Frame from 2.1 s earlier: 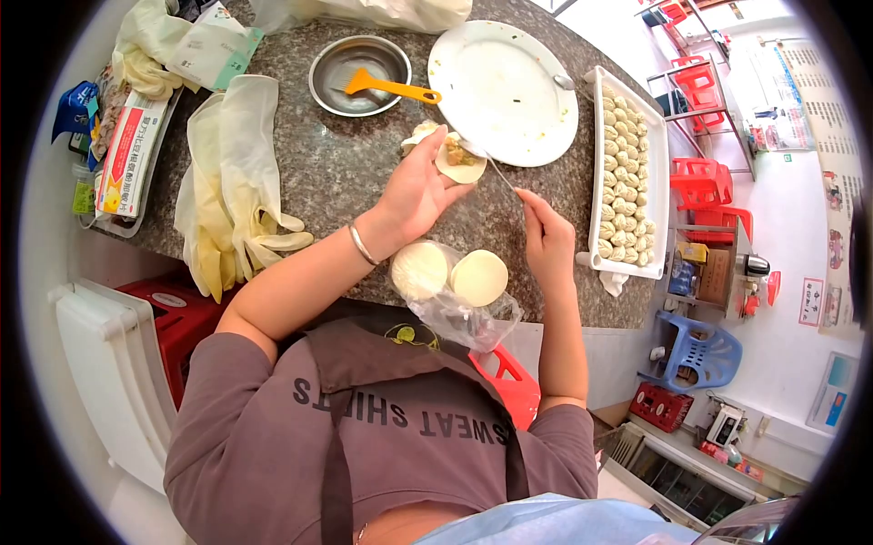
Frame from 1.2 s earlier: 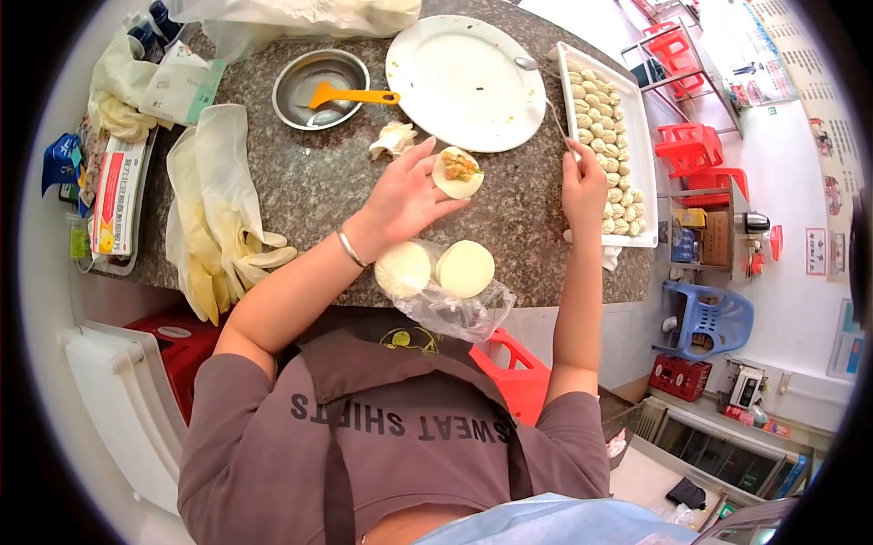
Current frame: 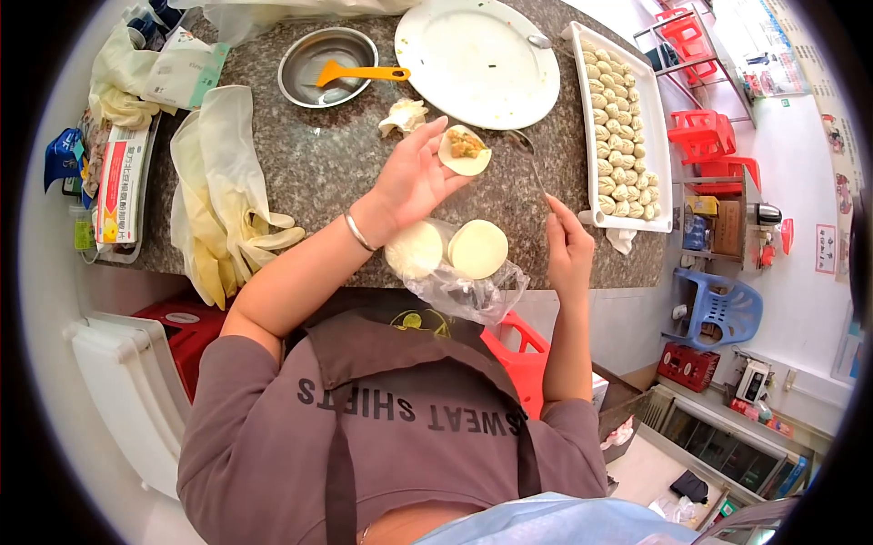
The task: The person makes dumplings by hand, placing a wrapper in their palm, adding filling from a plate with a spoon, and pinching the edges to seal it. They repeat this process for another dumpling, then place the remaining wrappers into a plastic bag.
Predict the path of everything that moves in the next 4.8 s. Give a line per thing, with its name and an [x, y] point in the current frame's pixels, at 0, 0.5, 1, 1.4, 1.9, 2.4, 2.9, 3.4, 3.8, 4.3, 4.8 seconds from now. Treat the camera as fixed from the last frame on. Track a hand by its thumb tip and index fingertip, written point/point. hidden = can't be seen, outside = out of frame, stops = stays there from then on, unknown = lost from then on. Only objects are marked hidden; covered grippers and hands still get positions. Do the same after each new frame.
round dumpling wrapper with filling: [464, 151] [454, 146] [462, 144] [440, 118] [418, 101] [445, 123] stops
slender metal spoon: [533, 162] [508, 161] [512, 160] [523, 177] [510, 196] stops
metal spoon with wider handle: [551, 44] [551, 44] [551, 44] [551, 44] [551, 44] [551, 44] [551, 44] [551, 45] [555, 55] [559, 69] [515, 134]
left hand: [440, 119]/[470, 136] [439, 119]/[456, 122] [432, 112]/[463, 120] [401, 89]/[444, 95] [385, 79]/[421, 79] [409, 95]/[449, 99] stops
right hand: [551, 220]/[549, 199] [533, 198]/[524, 186] [538, 208]/[536, 185] [541, 228]/[543, 206] [533, 230]/[527, 216] [579, 78]/[578, 71] [570, 52]/[569, 48] [559, 53]/[560, 53] [560, 60]/[560, 58] [562, 75]/[564, 71] [514, 137]/[503, 136]

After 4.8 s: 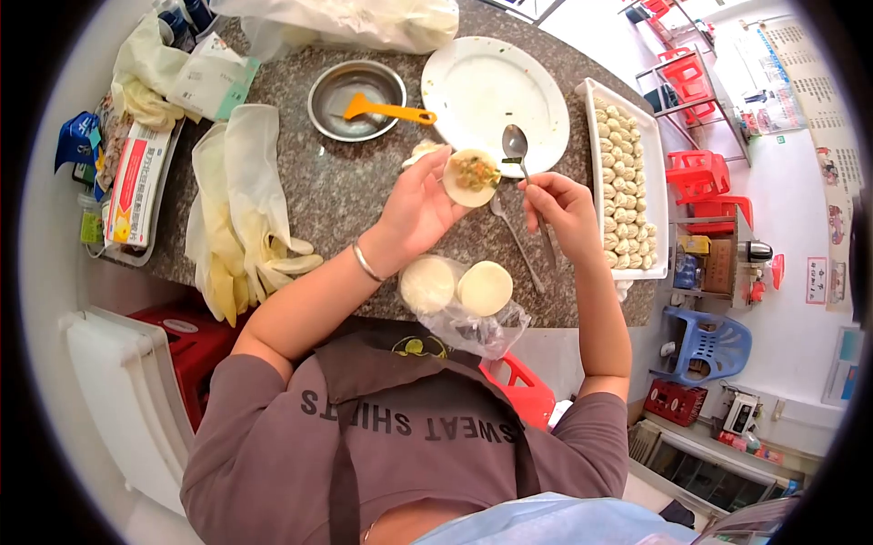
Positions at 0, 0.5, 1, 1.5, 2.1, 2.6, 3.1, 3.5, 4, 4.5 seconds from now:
metal spoon with wider handle: [531, 187] [521, 199] [525, 206] [514, 223] [520, 235] [530, 234] [527, 225] [533, 231] [531, 240] [526, 238]
left hand: [439, 148]/[473, 150] [448, 151]/[480, 157] [434, 142]/[475, 149] [440, 142]/[480, 151] [447, 149]/[485, 160] [444, 144]/[480, 153] [438, 141]/[478, 154] [446, 146]/[479, 154] [458, 156]/[479, 158] [484, 199]/[485, 165]
right hand: [530, 189]/[519, 187] [516, 200]/[517, 190] [518, 208]/[521, 197] [518, 225]/[517, 216] [525, 239]/[520, 237] [535, 235]/[537, 230] [529, 237]/[532, 226] [535, 240]/[538, 230] [536, 249]/[538, 243] [533, 247]/[534, 241]

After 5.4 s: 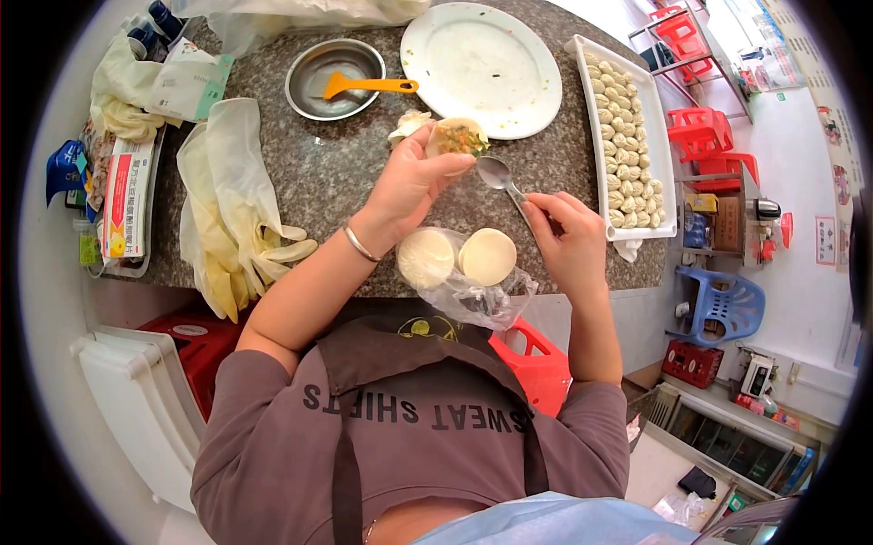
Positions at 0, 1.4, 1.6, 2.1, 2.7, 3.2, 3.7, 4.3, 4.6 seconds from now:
round dumpling wrapper with filling: [458, 142] [464, 144] [457, 136] [456, 141] [450, 135] [429, 123] [476, 170] stops
metal spoon with wider handle: [522, 199] [553, 208] stops
large white plate: [482, 71] [482, 71] [482, 71] [482, 71] [482, 71] [480, 68] [497, 43] stops
left hand: [469, 156]/[468, 128] [451, 137]/[463, 121] [438, 126]/[452, 112] [435, 127]/[458, 118] [420, 115]/[452, 112] [402, 108]/[429, 101] [463, 151]/[485, 152] stops
right hand: [531, 208]/[531, 201] [575, 111]/[575, 103] [565, 56]/[561, 50] [563, 44]/[560, 43] [491, 173]/[484, 155] [512, 137]/[504, 124] [555, 94]/[547, 85] [440, 117]/[428, 107] [455, 118]/[450, 112]

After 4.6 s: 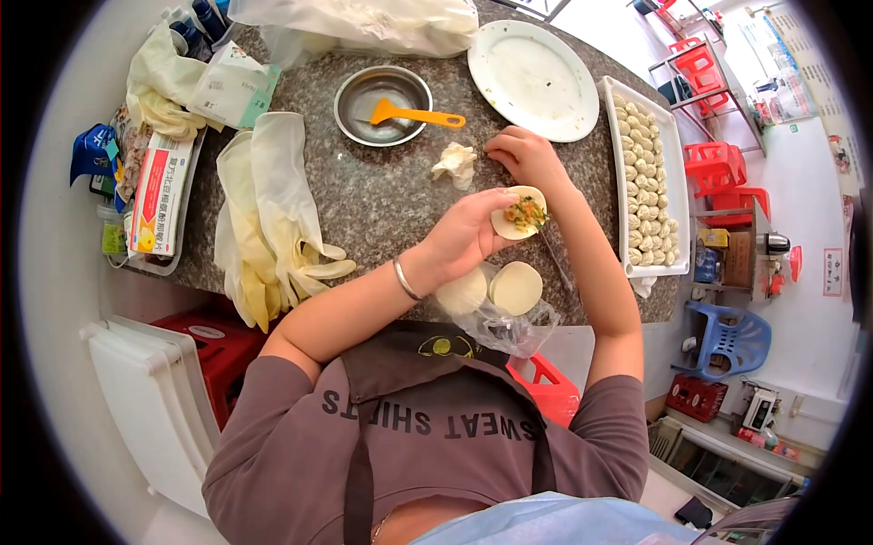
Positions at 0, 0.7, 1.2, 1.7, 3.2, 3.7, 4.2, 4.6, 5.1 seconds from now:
round dumpling wrapper with filling: [520, 213] [512, 208] [500, 194] [489, 180] [483, 178] [508, 172] [519, 174] [536, 187] [532, 179]
left hand: [508, 193]/[531, 194] [499, 189]/[519, 190] [485, 176]/[506, 176] [465, 159]/[490, 157] [460, 155]/[481, 155] [512, 199]/[520, 168] [517, 189]/[519, 159] [524, 205]/[528, 181] [518, 194]/[522, 178]
right hand: [495, 155]/[491, 148] [499, 156]/[496, 147] [532, 155]/[530, 149] [520, 217]/[518, 203] [508, 201]/[502, 187] [541, 183]/[539, 169] [534, 194]/[534, 178] [554, 199]/[549, 189] [548, 191]/[543, 180]

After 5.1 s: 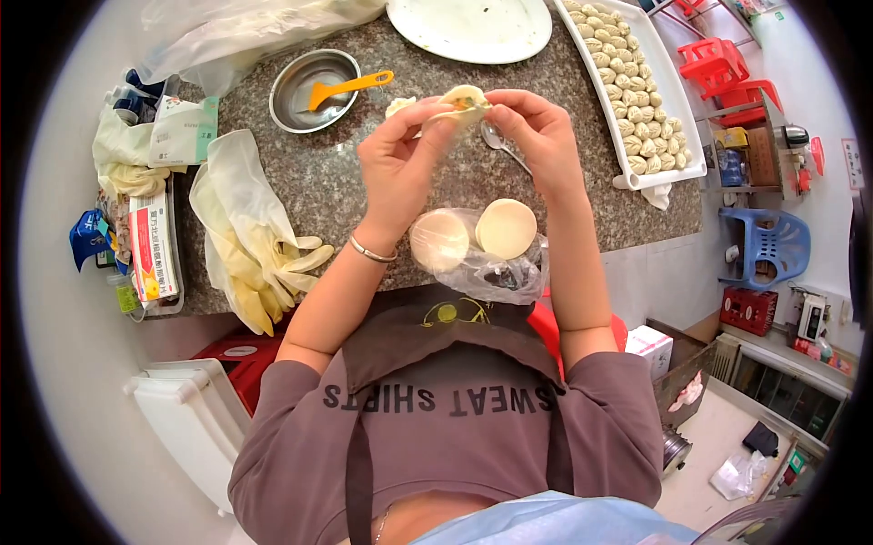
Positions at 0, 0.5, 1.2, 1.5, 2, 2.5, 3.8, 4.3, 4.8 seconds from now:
round dumpling wrapper with filling: [462, 105] [418, 87] [412, 84] [417, 87] [445, 106] [458, 105] [470, 126] [483, 136] [463, 140]
left hand: [446, 125]/[447, 108] [411, 108]/[381, 76] [404, 105]/[374, 76] [417, 108]/[385, 78] [441, 124]/[412, 82] [443, 128]/[437, 105] [468, 140]/[455, 123] [472, 152]/[473, 139] [475, 149]/[469, 116]
right hand: [489, 113]/[482, 103] [461, 139]/[463, 130] [473, 130]/[473, 124] [487, 105]/[482, 104] [495, 110]/[485, 95] [481, 118]/[482, 107] [491, 133]/[497, 125] [500, 137]/[503, 130] [490, 138]/[496, 135]

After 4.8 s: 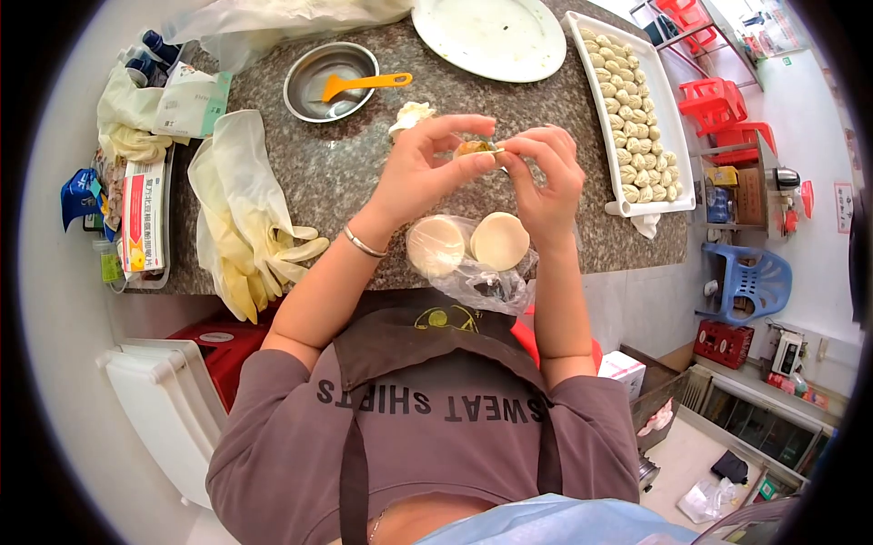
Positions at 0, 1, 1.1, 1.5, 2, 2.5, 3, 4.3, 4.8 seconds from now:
round dumpling wrapper with filling: [477, 150] [496, 152] [488, 150] [494, 147] [489, 150] [491, 146] [494, 151] [495, 158] [482, 150]
left hand: [489, 160]/[486, 128] [487, 167]/[494, 153] [487, 165]/[490, 142] [484, 159]/[485, 142] [483, 158]/[477, 127] [481, 154]/[481, 143] [485, 160]/[484, 146] [480, 160]/[486, 149] [474, 147]/[477, 136]

